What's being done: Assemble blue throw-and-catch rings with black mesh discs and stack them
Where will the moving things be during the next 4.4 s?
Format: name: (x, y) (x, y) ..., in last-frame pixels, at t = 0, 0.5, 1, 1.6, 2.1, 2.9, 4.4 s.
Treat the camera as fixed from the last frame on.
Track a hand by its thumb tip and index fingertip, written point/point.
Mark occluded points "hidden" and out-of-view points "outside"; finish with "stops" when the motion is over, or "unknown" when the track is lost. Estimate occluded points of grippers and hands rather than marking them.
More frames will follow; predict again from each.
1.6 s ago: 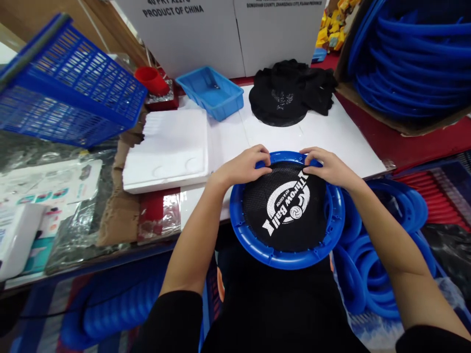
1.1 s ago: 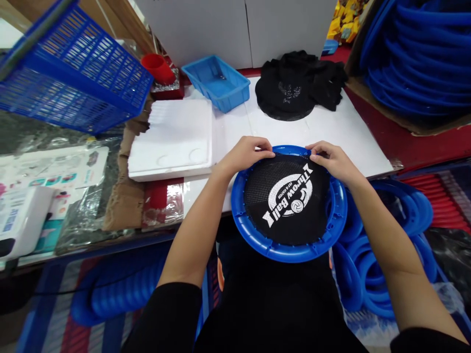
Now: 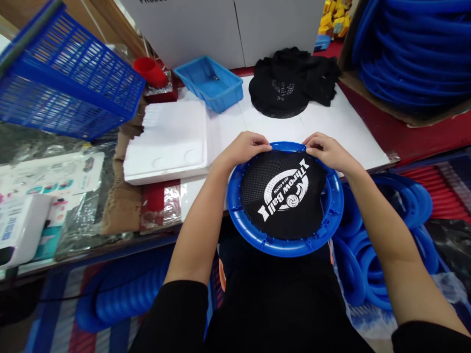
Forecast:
left hand: (272, 148)/(269, 152) (271, 148)/(269, 151) (271, 153)/(269, 154) (283, 172)/(282, 162) (280, 161)/(279, 159) (281, 146)/(281, 150) (277, 149)/(282, 150)
right hand: (306, 150)/(309, 154) (304, 152)/(307, 156) (305, 154)/(306, 157) (303, 153)/(299, 154) (298, 163)/(288, 163) (298, 148)/(298, 154) (286, 150)/(285, 152)

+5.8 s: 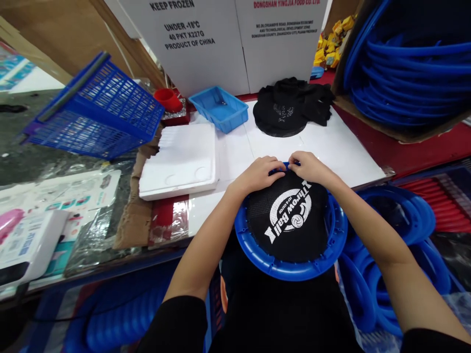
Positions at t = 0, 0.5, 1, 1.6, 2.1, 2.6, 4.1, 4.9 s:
blue ring with black Throw Ball mesh disc: (291, 218) (286, 181) (286, 181) (281, 194) (289, 201) (289, 200) (288, 197) (287, 196)
left hand: (285, 175)/(287, 173) (265, 162)/(278, 155) (282, 166)/(277, 155) (288, 168)/(285, 160) (287, 176)/(276, 169) (281, 165)/(280, 164) (274, 151)/(278, 151) (273, 149)/(278, 152)

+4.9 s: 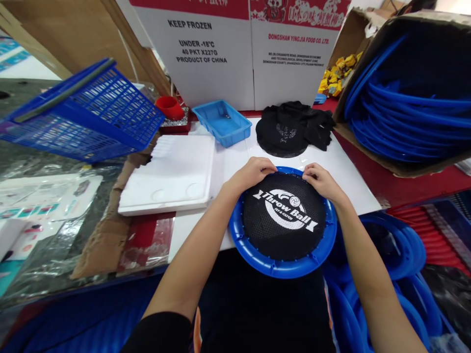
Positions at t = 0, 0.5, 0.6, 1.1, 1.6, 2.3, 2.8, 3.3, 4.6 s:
blue ring with black Throw Ball mesh disc: (283, 221) (283, 221) (283, 222) (282, 220) (281, 220) (282, 220) (278, 222) (274, 215) (281, 219)
left hand: (273, 170)/(278, 174) (280, 172)/(283, 171) (281, 175)/(284, 175) (278, 169)/(282, 171) (282, 167)/(286, 170) (283, 169)/(283, 173) (282, 170)/(288, 173) (286, 169)/(286, 172) (283, 174)/(284, 175)
right hand: (303, 176)/(303, 180) (292, 175)/(294, 177) (290, 175)/(292, 177) (292, 169)/(293, 171) (291, 170)/(293, 172) (291, 171)/(294, 172) (290, 170)/(293, 172) (289, 169)/(292, 170) (286, 176)/(282, 175)

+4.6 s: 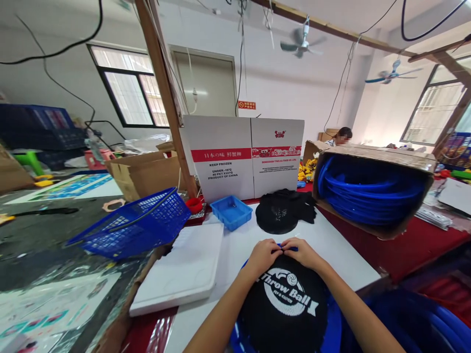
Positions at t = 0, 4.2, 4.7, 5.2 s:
blue ring with black Throw Ball mesh disc: (285, 306) (263, 262) (261, 267) (274, 305)
left hand: (281, 250)/(283, 251) outside (287, 335)/(291, 308) (257, 250)/(257, 250)

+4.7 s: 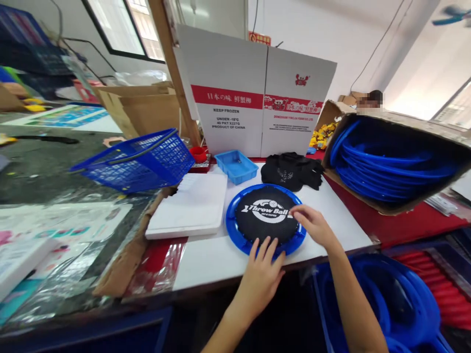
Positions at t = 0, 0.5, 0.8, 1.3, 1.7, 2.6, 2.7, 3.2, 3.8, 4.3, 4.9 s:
blue ring with black Throw Ball mesh disc: (266, 219) (272, 249) (271, 251) (265, 252) (266, 250) (269, 247) (268, 247) (273, 247) (283, 255) (281, 260) (283, 255)
plain blue plastic cover ring: hidden hidden hidden hidden (375, 157) (375, 205) (342, 210) (284, 237) (291, 234) (287, 246) (287, 245)
left hand: (282, 271)/(289, 253) (260, 204)/(260, 205) (260, 206)/(263, 206) (265, 207)/(264, 208) (262, 205)/(263, 208) (261, 212)/(265, 205) (252, 227)/(255, 226) (258, 308)/(264, 284) (292, 276)/(290, 257) (289, 286)/(287, 260) (285, 279)/(284, 254)
right hand: (296, 214)/(290, 213) (261, 204)/(261, 206) (262, 203)/(263, 205) (306, 169)/(304, 170) (343, 148)/(342, 137) (426, 279)/(452, 270) (394, 269)/(403, 259) (327, 253)/(327, 248) (335, 267)/(319, 244) (339, 286)/(320, 261) (335, 288)/(318, 263)

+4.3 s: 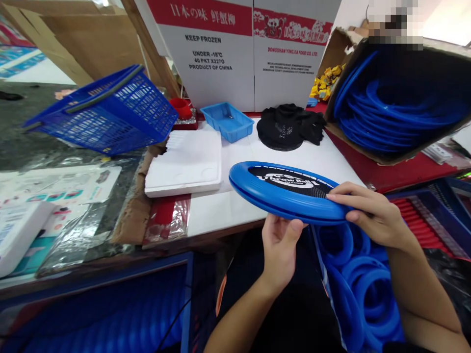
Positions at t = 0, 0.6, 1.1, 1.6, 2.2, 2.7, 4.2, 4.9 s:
blue ring with black Throw Ball mesh disc: (291, 194) (291, 192) (292, 187) (287, 190) (281, 210) (275, 208) (283, 206) (303, 242)
plain blue plastic cover ring: (292, 187) (293, 188) (294, 183) (287, 188) (281, 209) (275, 207) (283, 205) (304, 249)
left hand: (297, 219)/(292, 201) (293, 215)/(289, 197) (292, 210)/(290, 196) (282, 211)/(282, 209) (271, 240)/(263, 238) (268, 242)/(255, 229) (257, 230)/(250, 233) (272, 265)/(280, 244)
right hand: (344, 217)/(327, 197) (339, 219)/(325, 199) (337, 219)/(324, 197) (309, 230)/(298, 217) (322, 226)/(320, 218) (319, 218)/(316, 215) (311, 239)/(307, 234) (333, 252)/(318, 229)

